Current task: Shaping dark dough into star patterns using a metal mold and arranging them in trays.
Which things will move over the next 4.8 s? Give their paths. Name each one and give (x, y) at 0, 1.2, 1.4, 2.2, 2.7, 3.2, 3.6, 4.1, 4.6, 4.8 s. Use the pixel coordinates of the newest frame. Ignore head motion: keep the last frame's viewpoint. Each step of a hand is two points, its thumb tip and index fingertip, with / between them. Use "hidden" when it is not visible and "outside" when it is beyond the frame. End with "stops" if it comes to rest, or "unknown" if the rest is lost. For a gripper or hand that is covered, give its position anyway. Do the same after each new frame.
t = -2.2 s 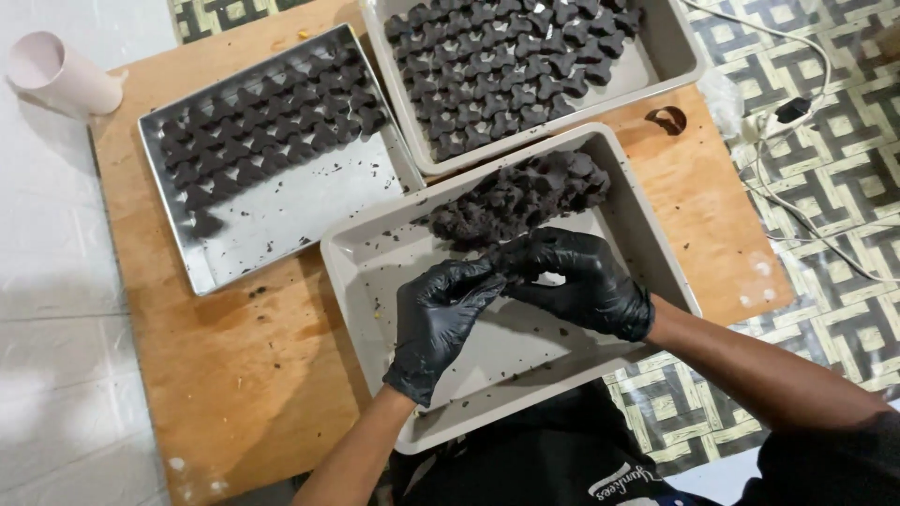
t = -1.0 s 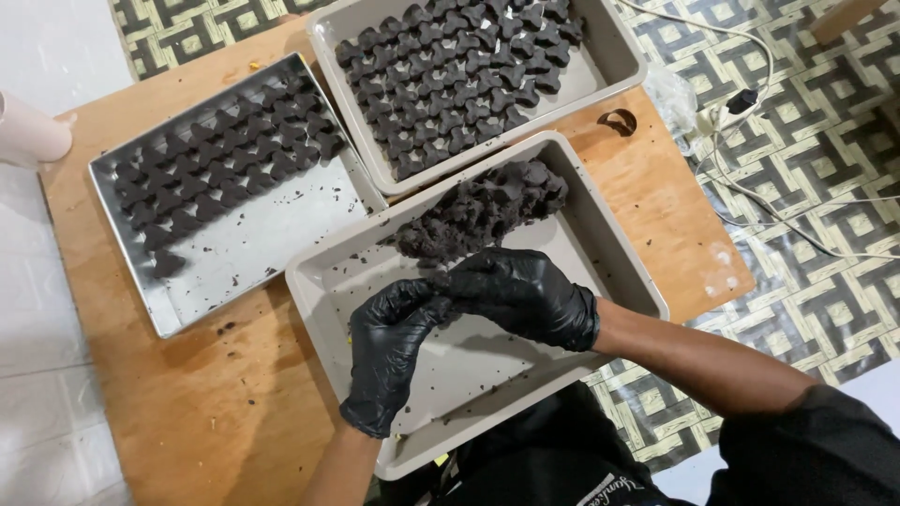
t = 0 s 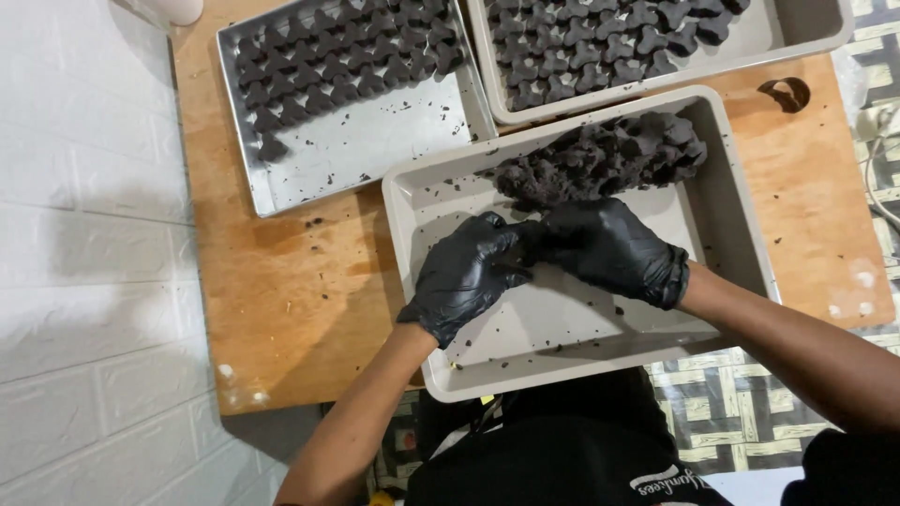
small metal star mold: (526, 250) (533, 258) (531, 258) (524, 261) (526, 257) (526, 256) (538, 251) (553, 250) (538, 255) (543, 252)
left hand: (530, 270)/(521, 228) (538, 275)/(537, 241) (540, 272)/(538, 239) (534, 264)/(530, 239) (548, 273)/(530, 238) (546, 267)/(529, 231) (543, 266)/(524, 229) (564, 256)/(533, 231) (547, 267)/(527, 223) (534, 273)/(523, 234)
right hand: (536, 256)/(528, 242) (561, 277)/(551, 258) (542, 278)/(546, 255) (557, 281)/(550, 270) (544, 256)/(530, 236) (542, 248)/(531, 221) (549, 240)/(536, 203) (559, 225)/(550, 217) (577, 213)/(577, 197) (576, 222)/(578, 201)

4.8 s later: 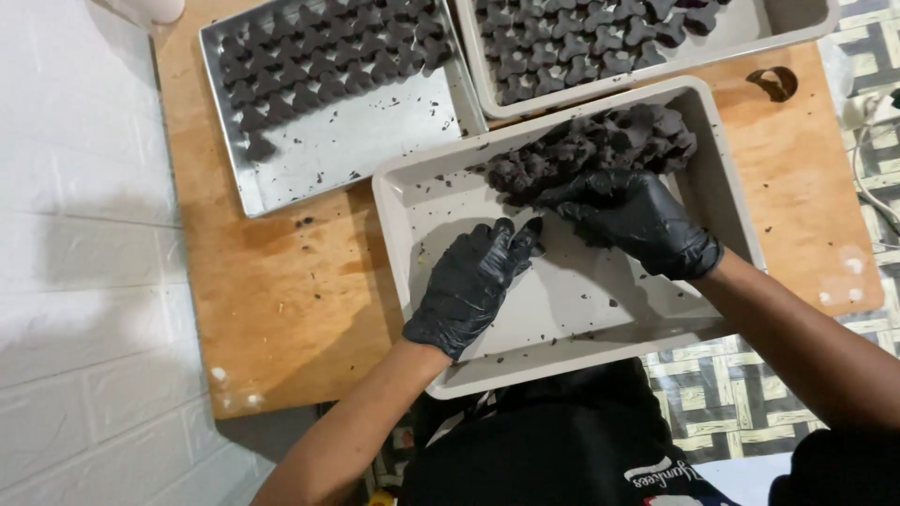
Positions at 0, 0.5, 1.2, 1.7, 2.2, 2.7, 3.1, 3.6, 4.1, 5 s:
small metal star mold: (533, 242) (517, 243) (529, 238) (519, 251) (530, 241) (534, 243) (526, 251) (514, 254) (525, 252) (507, 254)
star-shaped dark dough piece: hidden hidden (529, 238) (520, 251) (527, 247) (535, 243) (528, 251) (516, 254) (527, 252) (508, 254)
left hand: (525, 263)/(513, 224) (516, 261)/(503, 222) (518, 264)/(503, 241) (514, 275)/(509, 212) (524, 261)/(516, 230) (524, 253)/(517, 246) (524, 274)/(509, 247) (516, 278)/(523, 213) (519, 270)/(522, 221) (515, 267)/(515, 237)
right hand: (565, 211)/(567, 190) (543, 245)/(517, 227) (554, 254)/(542, 239) (555, 268)/(536, 251) (556, 254)/(524, 224) (559, 254)/(527, 230) (559, 249)/(532, 223) (529, 262)/(519, 245) (556, 241)/(543, 210) (526, 295)/(509, 249)

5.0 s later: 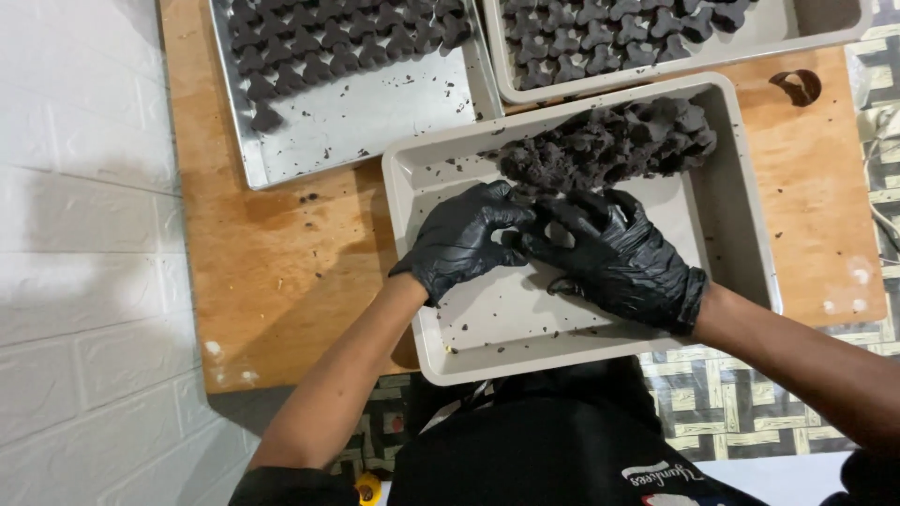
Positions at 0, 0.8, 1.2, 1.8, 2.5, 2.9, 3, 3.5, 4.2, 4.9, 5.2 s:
small metal star mold: (517, 242) (531, 238) (518, 238) (527, 237) (528, 234) (534, 235) (538, 238) (519, 246) (541, 236) (549, 236) (536, 244)
star-shaped dark dough piece: (519, 242) (532, 238) (520, 238) (528, 237) (530, 234) (536, 235) (539, 238) (521, 246) (541, 236) hidden hidden
left hand: (525, 256)/(526, 226) (541, 248)/(524, 184) (538, 254)/(526, 188) (532, 251)/(528, 185) (530, 255)/(532, 185) (495, 203)/(513, 159) (486, 185)/(498, 152) (491, 195)/(505, 160) (505, 199)/(508, 158) (523, 264)/(509, 222) (518, 263)/(515, 237)
right hand: (535, 285)/(521, 237) (542, 284)/(526, 224) (537, 294)/(518, 235) (545, 292)/(516, 231) (540, 292)/(514, 199) (541, 284)/(526, 211) (538, 274)/(517, 194) (537, 301)/(505, 243) (575, 285)/(537, 228) (551, 228)/(534, 211) (558, 240)/(533, 215)

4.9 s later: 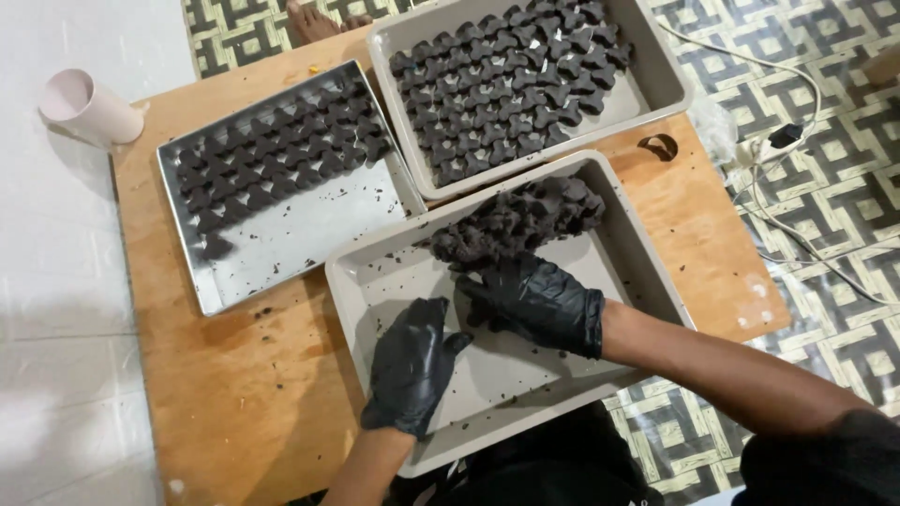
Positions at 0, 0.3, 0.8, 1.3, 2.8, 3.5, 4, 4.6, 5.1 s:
small metal star mold: (475, 312) (467, 321) (465, 317) (467, 310) (452, 317) (411, 314) (398, 307) (144, 334) (140, 334)
star-shaped dark dough piece: hidden hidden hidden hidden (455, 315) (464, 313) (466, 304) (279, 242) (212, 246)
left hand: (464, 339)/(440, 305) (458, 339)/(449, 317) (457, 341)/(456, 318) (459, 334)/(456, 310) (475, 321)/(461, 308) (410, 319)/(420, 309) (393, 311)/(402, 299) (142, 338)/(140, 337) (144, 340)/(145, 333)
right hand: (477, 304)/(456, 293) (485, 314)/(456, 296) (469, 296)/(478, 322) (481, 322)/(469, 318) (464, 333)/(443, 303) (485, 307)/(487, 314) (493, 304)/(463, 297) (266, 261)/(268, 243) (195, 239)/(163, 254)

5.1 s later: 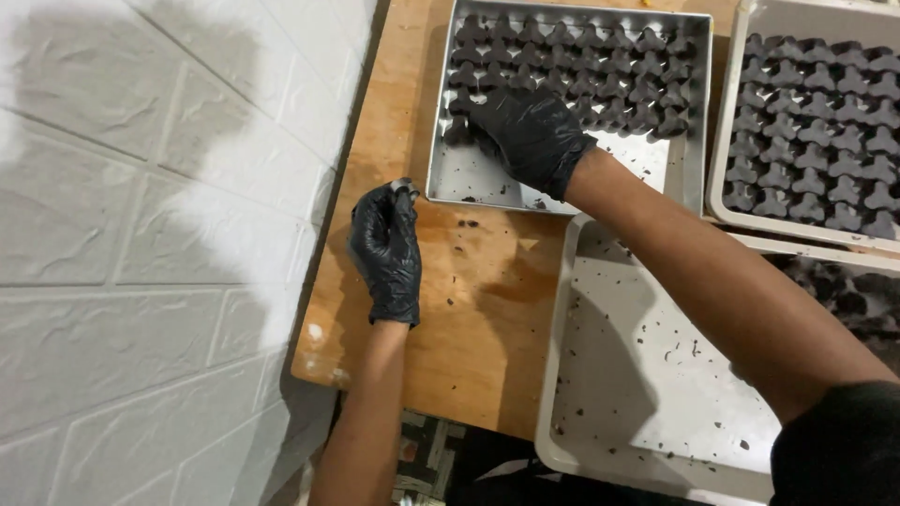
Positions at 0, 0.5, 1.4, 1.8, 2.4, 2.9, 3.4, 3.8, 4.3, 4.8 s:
small metal star mold: (402, 188) (411, 192) (708, 309) (703, 303) (700, 302) (681, 326) (692, 347) (685, 337) stops
small lump of dark dough: (760, 361) (760, 361) (740, 331) (716, 337) (680, 344) (714, 356) (750, 368) (733, 335) stops
left hand: (402, 196)/(403, 188) (408, 198)/(411, 189) (717, 311)/(705, 307) (705, 311)/(693, 305) (697, 302)/(700, 291) (681, 332)/(679, 308) (674, 353)/(706, 325) (676, 368)/(694, 326) (697, 355)/(703, 310) (694, 373)/(694, 343)
right hand: (485, 121)/(454, 119) (535, 148)/(497, 109) (760, 355)/(762, 325) (744, 361)/(739, 328) (706, 378)/(700, 358) (846, 451)/(835, 414) (823, 383)/(771, 353) (768, 352)/(761, 335) (713, 361)/(703, 346) (728, 347)/(737, 311)

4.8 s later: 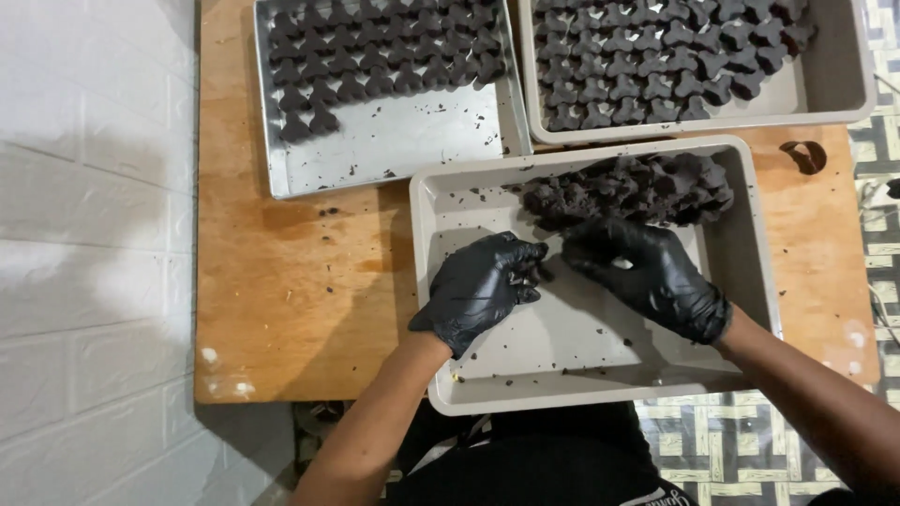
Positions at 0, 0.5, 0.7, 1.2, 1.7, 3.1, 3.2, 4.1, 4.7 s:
small metal star mold: (536, 270) (533, 270) (528, 267) (541, 264) (536, 265) (555, 264) (554, 263) (594, 270) hidden
small lump of dark dough: (579, 253) (580, 250) (580, 249) (580, 246) hidden hidden hidden hidden (763, 287)
left hand: (549, 296)/(544, 269) (543, 279)/(527, 255) (543, 278)/(529, 264) (543, 280)/(536, 252) (543, 276)/(534, 243) (530, 288)/(532, 266) (523, 291)/(524, 272) (635, 264)/(613, 170) (510, 203)/(501, 132)
right hand: (562, 264)/(562, 229) (540, 269)/(534, 251) (554, 272)/(529, 260) (572, 259)/(577, 230) (539, 269)/(534, 258) (574, 290)/(572, 268) (566, 299)/(561, 278) (540, 308)/(564, 231) (572, 238)/(549, 223)

